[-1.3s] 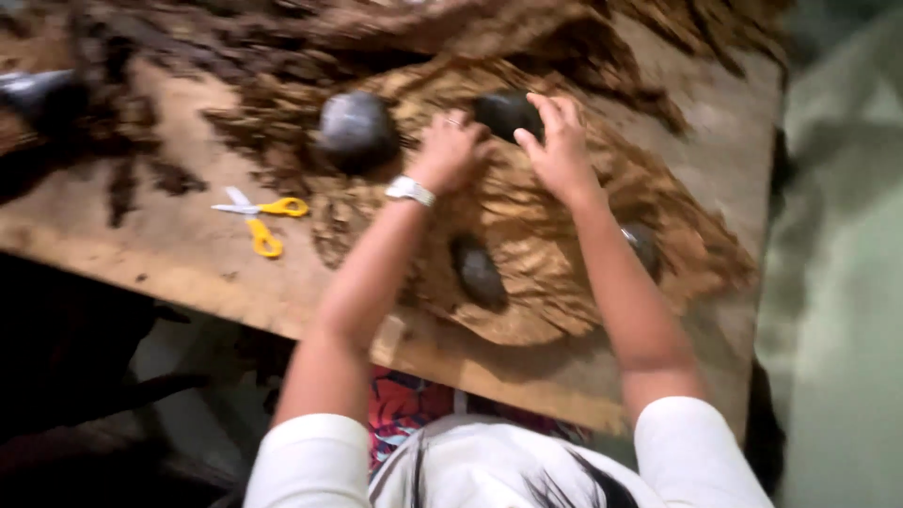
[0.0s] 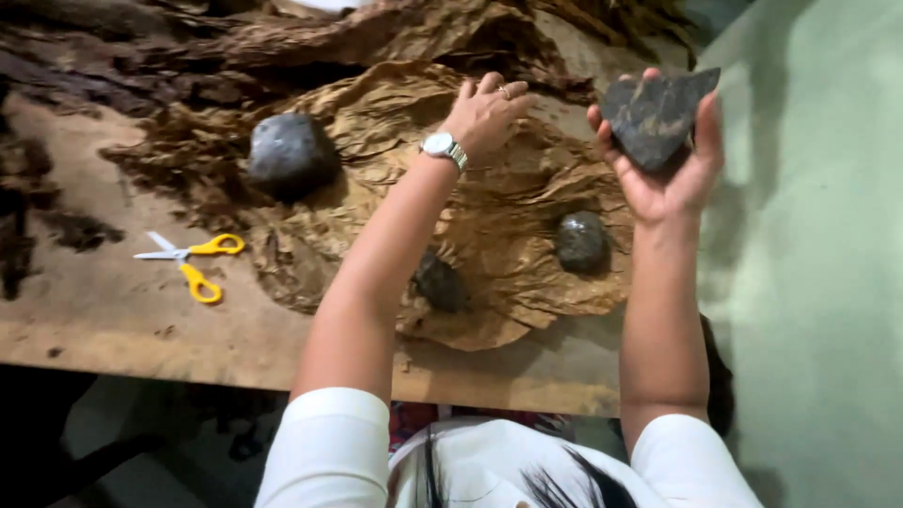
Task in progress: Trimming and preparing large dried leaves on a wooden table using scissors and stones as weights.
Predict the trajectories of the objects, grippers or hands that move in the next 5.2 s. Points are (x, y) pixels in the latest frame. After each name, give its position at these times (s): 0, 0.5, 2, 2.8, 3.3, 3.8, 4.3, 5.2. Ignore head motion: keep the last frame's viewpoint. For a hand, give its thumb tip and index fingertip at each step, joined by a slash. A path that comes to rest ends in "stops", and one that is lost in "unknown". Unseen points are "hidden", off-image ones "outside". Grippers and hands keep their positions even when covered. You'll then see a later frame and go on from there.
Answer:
flat angular dark stone: (655, 119) (522, 177) (469, 134) (478, 130) (477, 124) (488, 133) (494, 140) (494, 140)
large golden-brown dried leaf: (473, 219) (465, 225) (459, 205) (465, 197) (458, 191) (456, 218) (456, 218) (465, 223)
left hand: (512, 123)/(532, 96) (475, 93)/(491, 98) (412, 102)/(367, 77) (358, 81)/(340, 72) (336, 101)/(329, 97) (419, 276)/(418, 231) (352, 293)/(313, 258) (277, 213)/(275, 221)
right hand: (706, 106)/(652, 81) (498, 196)/(522, 151) (458, 151)/(475, 104) (463, 147)/(485, 106) (457, 143)/(491, 102) (480, 150)/(514, 97) (421, 294)/(427, 253) (425, 286)/(432, 251)

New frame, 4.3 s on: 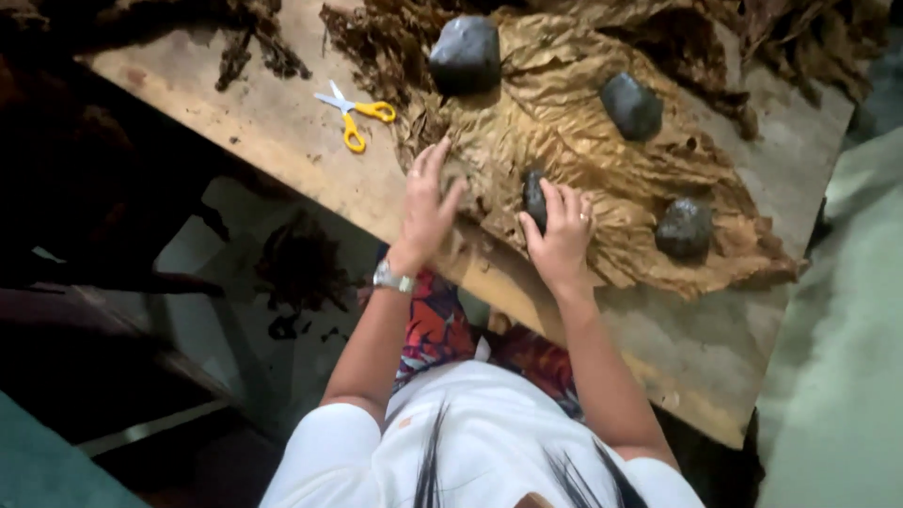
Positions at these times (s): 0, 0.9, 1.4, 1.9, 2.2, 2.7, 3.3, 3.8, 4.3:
large golden-brown dried leaf: (586, 155) (587, 165) (585, 161) (597, 180) (597, 180) (589, 160) (584, 166) stops
left hand: (467, 185)/(453, 138) (436, 96)/(430, 104) (399, 125)/(393, 99) (521, 212)/(507, 144) (501, 247)/(489, 158) (500, 250)/(492, 158) (505, 252)/(498, 163) (565, 230)/(593, 187) (654, 327)/(680, 273)
right hand: (519, 217)/(542, 180) (528, 208)/(548, 178) (495, 235)/(517, 193) (544, 259)/(606, 208) (559, 279)/(619, 231) (759, 247)/(771, 259) (773, 268)/(776, 275) (759, 275)/(767, 280) (745, 249)/(776, 243)

